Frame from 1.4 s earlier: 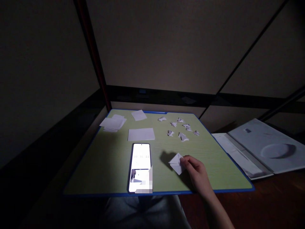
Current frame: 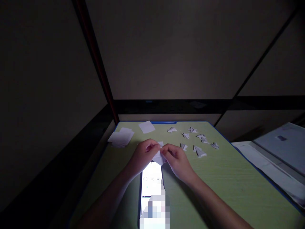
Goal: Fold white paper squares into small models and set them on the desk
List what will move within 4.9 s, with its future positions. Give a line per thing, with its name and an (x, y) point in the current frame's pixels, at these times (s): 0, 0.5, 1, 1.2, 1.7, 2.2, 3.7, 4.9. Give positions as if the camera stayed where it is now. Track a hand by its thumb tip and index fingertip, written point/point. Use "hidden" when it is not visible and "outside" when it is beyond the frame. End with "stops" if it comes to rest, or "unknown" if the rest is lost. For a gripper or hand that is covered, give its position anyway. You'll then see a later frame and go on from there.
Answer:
left hand: (159, 147)/(159, 150) (155, 147)/(153, 151) (157, 148)/(157, 152) (158, 149)/(157, 153) (160, 153)/(159, 154) (159, 153)/(159, 156) (151, 151)/(155, 150) (158, 154)/(160, 152)
right hand: (161, 150)/(163, 159) (153, 153)/(156, 158) (157, 151)/(160, 157) (158, 151)/(161, 158) (160, 149)/(162, 156) (160, 148)/(162, 153) (161, 145)/(165, 150) (160, 148)/(161, 152)

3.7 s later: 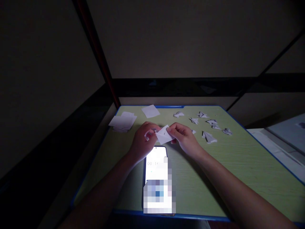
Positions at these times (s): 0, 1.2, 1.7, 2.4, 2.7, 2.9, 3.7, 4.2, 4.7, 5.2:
partly folded white paper square: (164, 135) (166, 140) (168, 140) (166, 140) (166, 140) (165, 139) (165, 139) (165, 139) stops
left hand: (154, 135)/(159, 134) (163, 138)/(166, 136) (165, 142)/(168, 142) (165, 138)/(162, 132) (166, 137)/(162, 139) (164, 135)/(160, 140) (162, 134)/(161, 136) (161, 134)/(161, 137) stops
right hand: (166, 128)/(170, 135) (165, 131)/(166, 136) (166, 133)/(167, 137) (165, 132)/(166, 138) (164, 133)/(166, 138) (164, 134)/(166, 139) (161, 139)/(165, 143) (162, 140)/(166, 144) stops

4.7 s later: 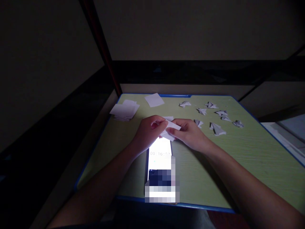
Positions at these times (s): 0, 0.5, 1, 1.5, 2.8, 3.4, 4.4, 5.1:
partly folded white paper square: (170, 130) (170, 131) (169, 132) (169, 128) (151, 116) (152, 117) (153, 118) (160, 124)
left hand: (167, 124)/(166, 126) (167, 125)/(167, 128) (168, 125)/(168, 127) (165, 122)/(164, 126) (147, 107)/(146, 112) (148, 108)/(147, 114) (149, 108)/(148, 113) (156, 115)/(155, 119)
right hand: (166, 130)/(169, 134) (166, 129)/(169, 136) (167, 129)/(170, 136) (165, 134)/(165, 131) (161, 173)/(150, 138) (163, 175)/(150, 138) (164, 173)/(152, 136) (173, 122)/(168, 124)

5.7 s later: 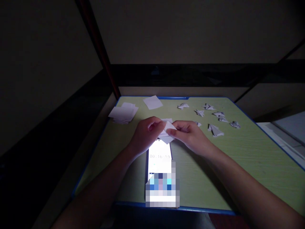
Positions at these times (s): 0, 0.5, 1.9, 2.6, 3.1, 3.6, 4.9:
left hand: (164, 125)/(163, 130) (163, 126)/(162, 130) (166, 128)/(164, 133) (166, 128)/(164, 132) (166, 128)/(163, 132) (166, 127)/(163, 124) (165, 128)/(165, 122)
right hand: (166, 131)/(169, 136) (166, 130)/(168, 134) (167, 131)/(168, 133) (167, 130)/(169, 133) (169, 129)/(169, 133) (172, 125)/(175, 135) (170, 127)/(173, 138)

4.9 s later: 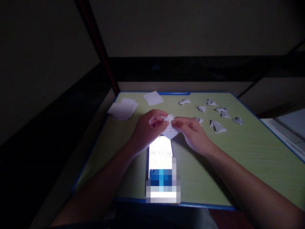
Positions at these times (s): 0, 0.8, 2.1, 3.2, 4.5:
partly folded white paper square: (170, 127) (170, 127) (173, 126) (174, 126) (150, 111)
left hand: (166, 124)/(166, 118) (168, 123)/(164, 127) (167, 123)/(164, 128) (165, 122)/(164, 126) (145, 102)/(144, 110)
right hand: (171, 123)/(175, 134) (172, 123)/(175, 133) (167, 127)/(168, 129) (169, 126)/(171, 132) (158, 178)/(147, 132)

